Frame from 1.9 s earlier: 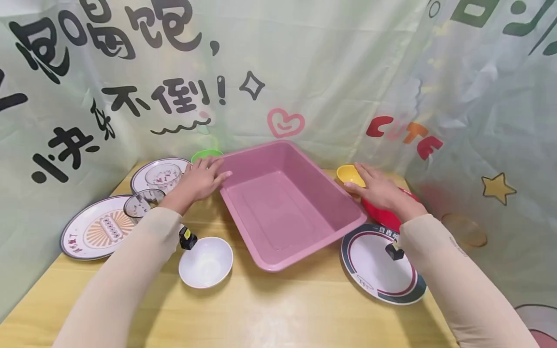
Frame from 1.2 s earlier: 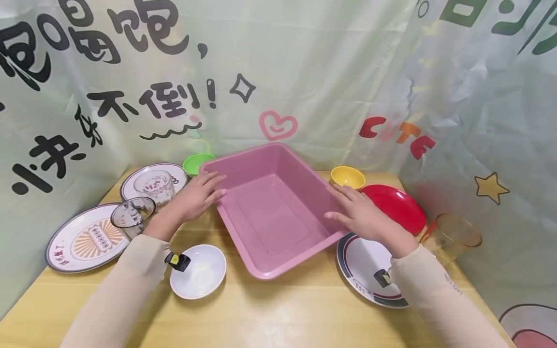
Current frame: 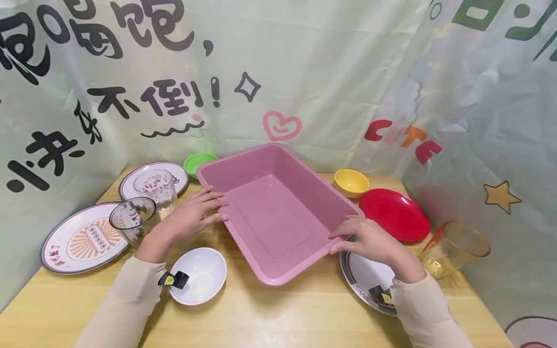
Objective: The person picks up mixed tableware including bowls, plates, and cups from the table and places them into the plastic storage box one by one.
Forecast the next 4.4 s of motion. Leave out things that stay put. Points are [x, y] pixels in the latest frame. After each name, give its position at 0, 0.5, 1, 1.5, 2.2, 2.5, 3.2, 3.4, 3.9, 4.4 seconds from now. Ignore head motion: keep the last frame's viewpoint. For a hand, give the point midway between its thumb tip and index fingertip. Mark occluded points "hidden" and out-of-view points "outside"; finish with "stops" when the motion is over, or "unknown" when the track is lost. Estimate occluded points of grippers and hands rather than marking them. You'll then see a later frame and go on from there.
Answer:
left hand: [230, 212] [231, 217] [235, 227] [237, 230] [227, 222] [227, 223] [233, 229] [234, 230] [223, 202] [207, 186]
right hand: [334, 248] [341, 241] [348, 233] [351, 228] [334, 255] [337, 252] [346, 240] [347, 235] [346, 228] [353, 221]

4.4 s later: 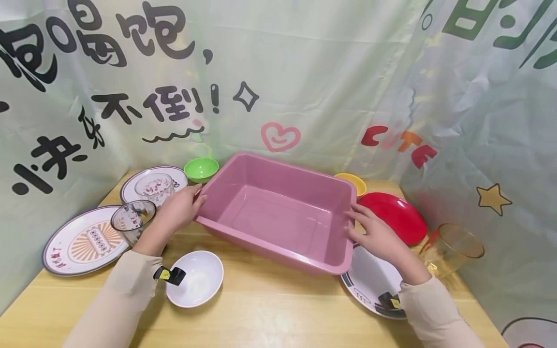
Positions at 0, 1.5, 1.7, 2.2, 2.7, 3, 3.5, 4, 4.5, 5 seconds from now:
pink plastic storage box: [278, 213] [275, 209] [275, 209] [271, 207] stops
left hand: [206, 189] [201, 201] [201, 202] [199, 204] [198, 204] [199, 203] [202, 197] stops
right hand: [350, 224] [348, 207] [346, 203] [343, 198] [341, 196] [341, 197] stops

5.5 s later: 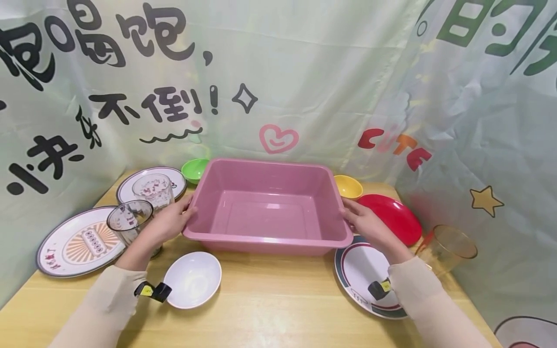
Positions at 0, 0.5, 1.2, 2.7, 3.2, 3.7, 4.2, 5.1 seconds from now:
white plate with teal and red rim: [374, 276] [374, 276] [374, 276] [376, 278] [374, 278] [375, 280] [373, 277] [384, 263]
right hand: [344, 205] [363, 217] [383, 239] [394, 255] [397, 259] [398, 261] [402, 251] [417, 237]

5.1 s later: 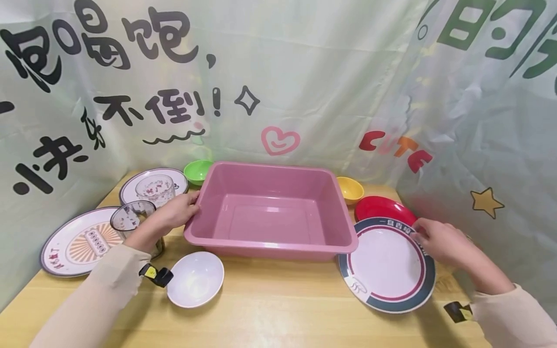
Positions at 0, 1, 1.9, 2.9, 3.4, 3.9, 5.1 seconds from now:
white plate with teal and red rim: [386, 264] [404, 208] [376, 185] [336, 175] [317, 174] [300, 166] [276, 169]
left hand: [206, 200] [206, 201] [216, 186] [235, 159] [245, 156] [253, 154] [247, 157]
right hand: [418, 238] [449, 188] [422, 165] [378, 160] [358, 160] [341, 159] [314, 161]

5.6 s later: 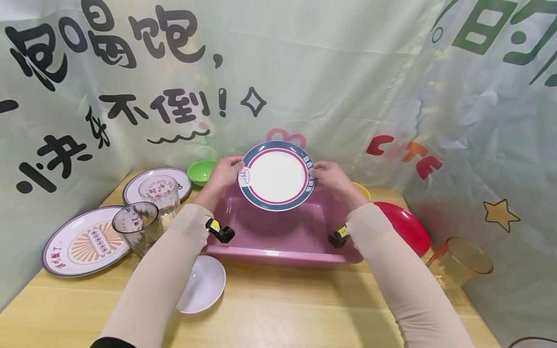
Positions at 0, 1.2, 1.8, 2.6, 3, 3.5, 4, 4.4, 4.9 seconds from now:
white plate with teal and red rim: [277, 176] [264, 193] [261, 200] [261, 209] [261, 213] [260, 216] [260, 218] [260, 222] [260, 222]
left hand: [248, 160] [240, 173] [238, 181] [236, 190] [238, 193] [238, 195] [237, 198] [237, 201] [242, 202]
right hand: [314, 171] [300, 195] [297, 201] [297, 212] [298, 216] stops

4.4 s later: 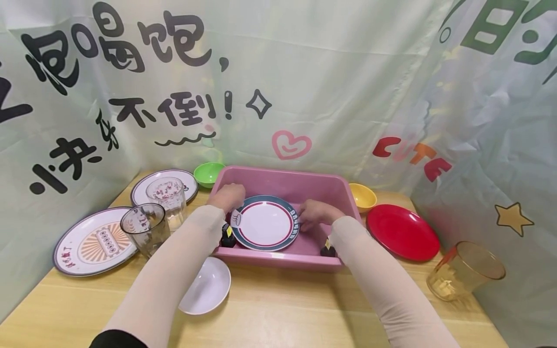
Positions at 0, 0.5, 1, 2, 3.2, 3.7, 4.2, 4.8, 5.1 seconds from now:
left hand: [242, 203] [247, 204] [252, 197] [239, 185] [217, 192] stops
right hand: [302, 223] [304, 221] [309, 209] [327, 191] [380, 200] [394, 219] [401, 234] [404, 254] [402, 259]

